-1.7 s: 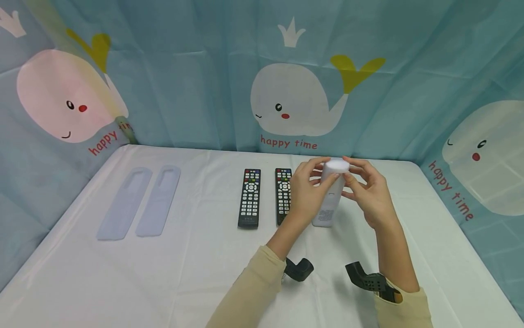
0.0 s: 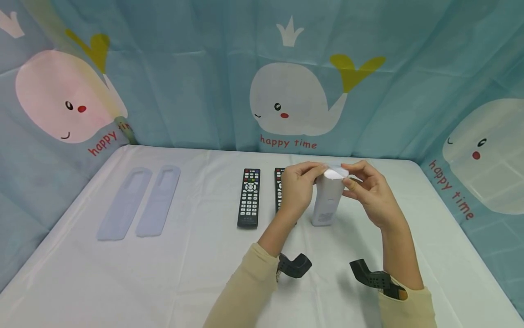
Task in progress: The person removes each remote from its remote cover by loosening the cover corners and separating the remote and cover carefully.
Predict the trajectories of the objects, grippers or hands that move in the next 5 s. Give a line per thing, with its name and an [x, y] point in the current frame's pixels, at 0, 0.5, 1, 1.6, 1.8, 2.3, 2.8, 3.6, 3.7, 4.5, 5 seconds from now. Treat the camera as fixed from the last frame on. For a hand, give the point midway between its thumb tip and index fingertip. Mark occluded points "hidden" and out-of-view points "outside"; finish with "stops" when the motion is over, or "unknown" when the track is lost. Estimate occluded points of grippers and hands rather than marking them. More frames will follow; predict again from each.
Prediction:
right hand: [338, 176] [335, 174] [337, 171] [333, 166] [333, 165] [337, 164] [338, 164] [345, 163] stops

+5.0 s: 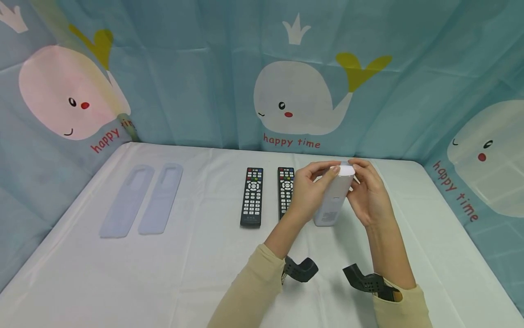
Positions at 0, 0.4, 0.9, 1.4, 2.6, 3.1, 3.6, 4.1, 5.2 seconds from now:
left hand: [336, 167] [335, 165] [333, 163] [323, 163] [323, 193] [323, 194] [323, 197] [322, 203] [320, 209]
right hand: [349, 163] [348, 164] [347, 162] [343, 162] [341, 176] [336, 192] [338, 198] [336, 202] [332, 209]

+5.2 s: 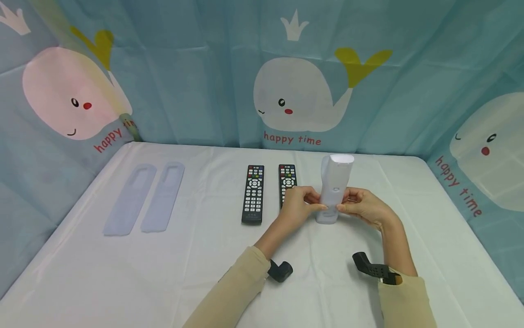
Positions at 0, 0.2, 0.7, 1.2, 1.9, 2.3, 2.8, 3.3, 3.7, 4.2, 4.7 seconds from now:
left hand: [321, 206] [321, 207] [319, 209] [320, 206] [323, 196] [320, 195] [322, 198] [320, 196] [316, 194] [313, 188] [309, 189]
right hand: [333, 206] [331, 205] [328, 205] [331, 203] [332, 196] [336, 188] [347, 172] [354, 168] [354, 166] [354, 169] [357, 170]

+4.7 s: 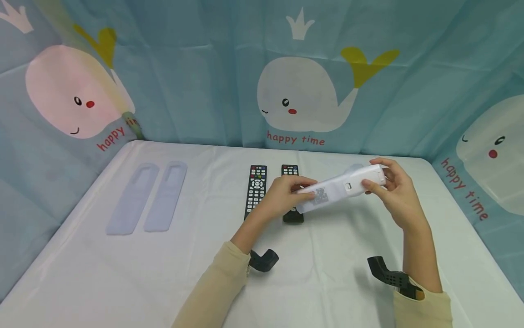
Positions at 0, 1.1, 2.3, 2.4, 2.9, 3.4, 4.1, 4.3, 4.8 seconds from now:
white remote control: [341, 188] [340, 185] [343, 183] [343, 183] [344, 183] [347, 182] [350, 181] [352, 181] [354, 181]
left hand: [312, 191] [293, 185] [290, 184] [290, 184] [289, 184] [287, 184] stops
right hand: [362, 173] [364, 173] [368, 171] [368, 171] [368, 171] [372, 171] [375, 171] [378, 171] [380, 171]

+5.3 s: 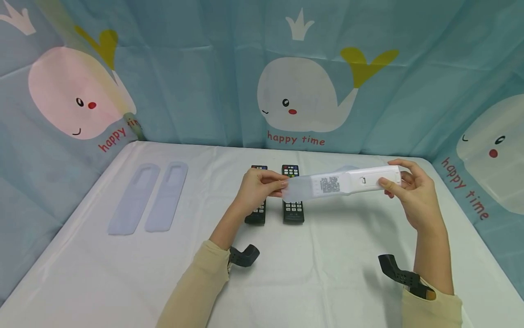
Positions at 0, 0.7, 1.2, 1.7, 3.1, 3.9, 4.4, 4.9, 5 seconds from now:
white remote control: [355, 180] [357, 180] [358, 181] [366, 179] [357, 179] [354, 180] [359, 180] [369, 178] [367, 178]
translucent silicone remote cover: [324, 184] [320, 184] [318, 184] [313, 183] [303, 196] [298, 199] [297, 198] [289, 196] [286, 194]
left hand: [283, 182] [280, 181] [278, 181] [274, 179] [291, 193] [294, 194] [292, 193] [284, 188] [282, 187]
right hand: [382, 171] [384, 172] [386, 171] [395, 169] [386, 167] [381, 166] [388, 167] [400, 165] [399, 165]

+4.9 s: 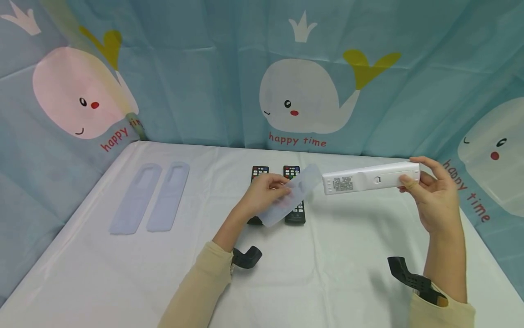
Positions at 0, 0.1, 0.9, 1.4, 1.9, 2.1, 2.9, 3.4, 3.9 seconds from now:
white remote control: [371, 179] [369, 179] [365, 176] [360, 177] [353, 176] [351, 176] [345, 178] [346, 180] [337, 184]
translucent silicone remote cover: [291, 196] [288, 194] [276, 185] [265, 183] [248, 187] [241, 189] [224, 193] [218, 195] [212, 197]
left hand: [286, 189] [284, 187] [271, 178] [259, 176] [241, 179] [234, 181] [216, 183] [211, 186] [204, 189]
right hand: [402, 166] [401, 165] [395, 165] [387, 166] [375, 169] [372, 170] [360, 175] [357, 181] [348, 190]

